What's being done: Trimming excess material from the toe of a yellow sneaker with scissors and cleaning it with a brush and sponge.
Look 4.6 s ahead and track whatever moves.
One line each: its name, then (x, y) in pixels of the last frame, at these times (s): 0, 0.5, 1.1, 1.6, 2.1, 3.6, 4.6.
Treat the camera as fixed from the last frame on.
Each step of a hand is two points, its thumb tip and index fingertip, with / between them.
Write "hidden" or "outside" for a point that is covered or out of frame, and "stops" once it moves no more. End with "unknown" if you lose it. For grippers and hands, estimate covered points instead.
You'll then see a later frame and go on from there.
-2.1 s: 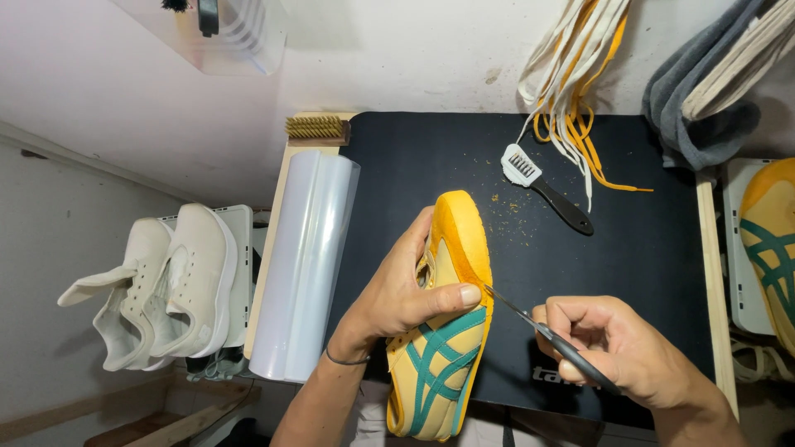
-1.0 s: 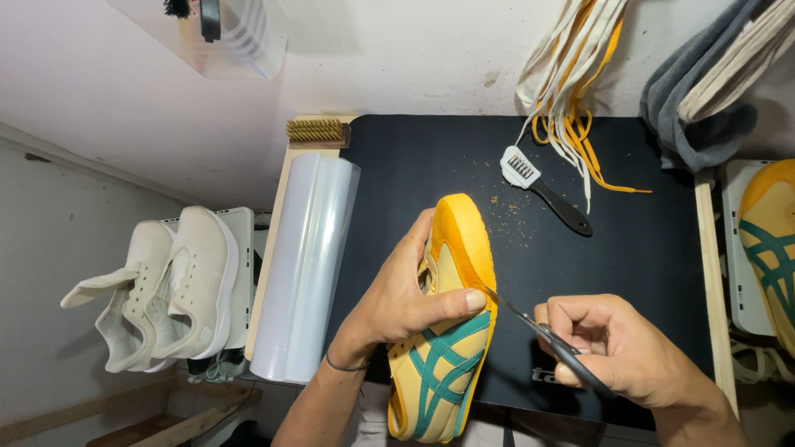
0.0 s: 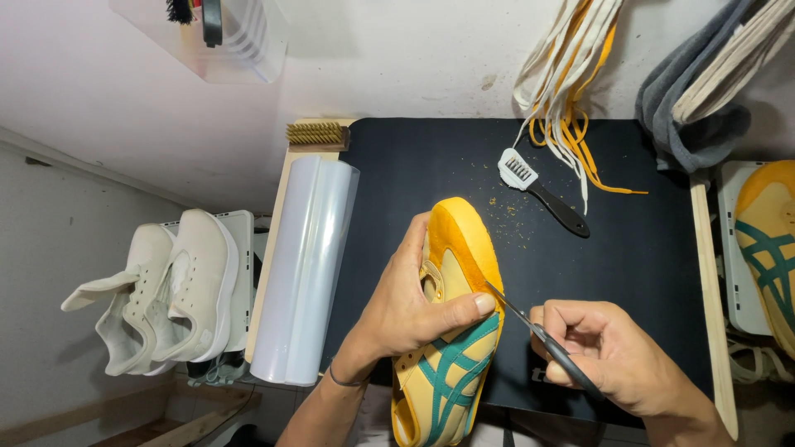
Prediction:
yellow sneaker with green stripes: (451, 329) (451, 332) (450, 333) (440, 326) (428, 320) (439, 318) (438, 324)
black-handled scissors: (544, 338) (545, 343) hidden (538, 267) (574, 274) stops
white-headed suede brush with black handle: (538, 189) (538, 189) (538, 189) (538, 189) (539, 197) (509, 244) (494, 263)
left hand: (488, 301)/(465, 230) (493, 304)/(460, 232) (489, 305)/(459, 235) (469, 292)/(457, 232) (418, 220)/(445, 241) (442, 259)/(444, 237) (447, 268)/(450, 244)
right hand: (536, 373)/(573, 361) (540, 371)/(573, 366) (640, 388)/(577, 352) (541, 284)/(562, 271) (570, 231)/(575, 239) (517, 257)/(518, 246) (497, 272)/(502, 256)

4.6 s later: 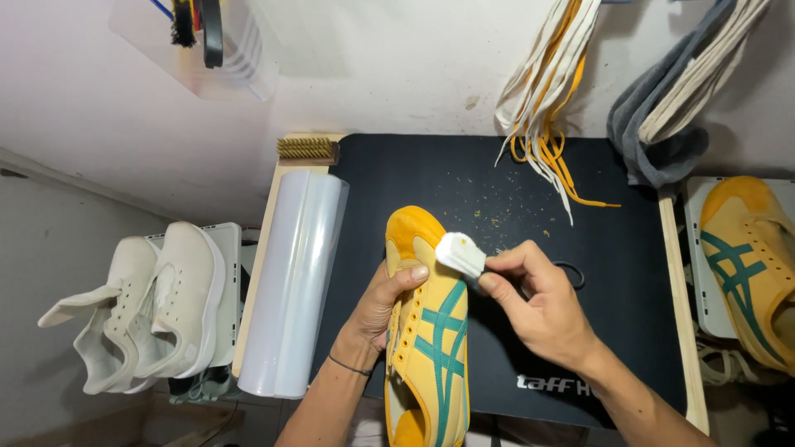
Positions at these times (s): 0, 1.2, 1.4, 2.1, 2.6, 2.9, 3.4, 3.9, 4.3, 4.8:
white-headed suede brush with black handle: (481, 268) (482, 279) (498, 235) (482, 232) (474, 255) (485, 234) (484, 216) (491, 210) (479, 230) (536, 194)
left hand: (435, 275)/(438, 253) (430, 273)/(439, 256) (429, 275)/(439, 258) (419, 269)/(434, 255) (415, 268)/(435, 253) (409, 264)/(430, 252) (411, 265)/(430, 253) (419, 265)/(435, 250) (427, 261)/(436, 249) (449, 245)/(448, 251)
right hand: (483, 278)/(487, 264) (482, 275)/(482, 262) (501, 240)/(500, 221) (488, 232)/(488, 217) (477, 254)/(479, 242) (489, 237)/(491, 224) (488, 219)/(492, 207) (489, 214)/(494, 203) (480, 228)/(481, 217) (535, 198)/(543, 187)

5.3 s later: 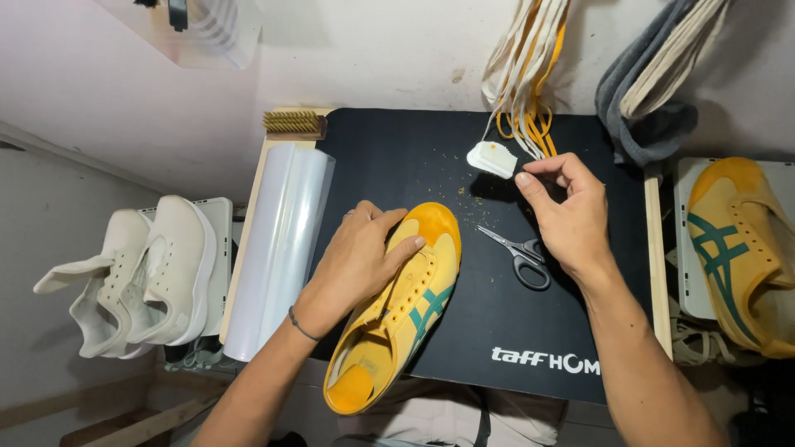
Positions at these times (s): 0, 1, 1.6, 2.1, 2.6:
yellow sneaker with green stripes: (400, 308) (369, 283) (364, 283) stops
white-headed suede brush with black handle: (514, 169) (452, 223) (451, 189) (426, 237) (426, 240)
left hand: (421, 240)/(404, 219) (392, 308)/(372, 234) (386, 305)/(368, 238) stops
right hand: (521, 173)/(527, 165) (459, 231)/(459, 222) (458, 195)/(458, 188) (435, 236)/(429, 229) (435, 242)/(428, 234)

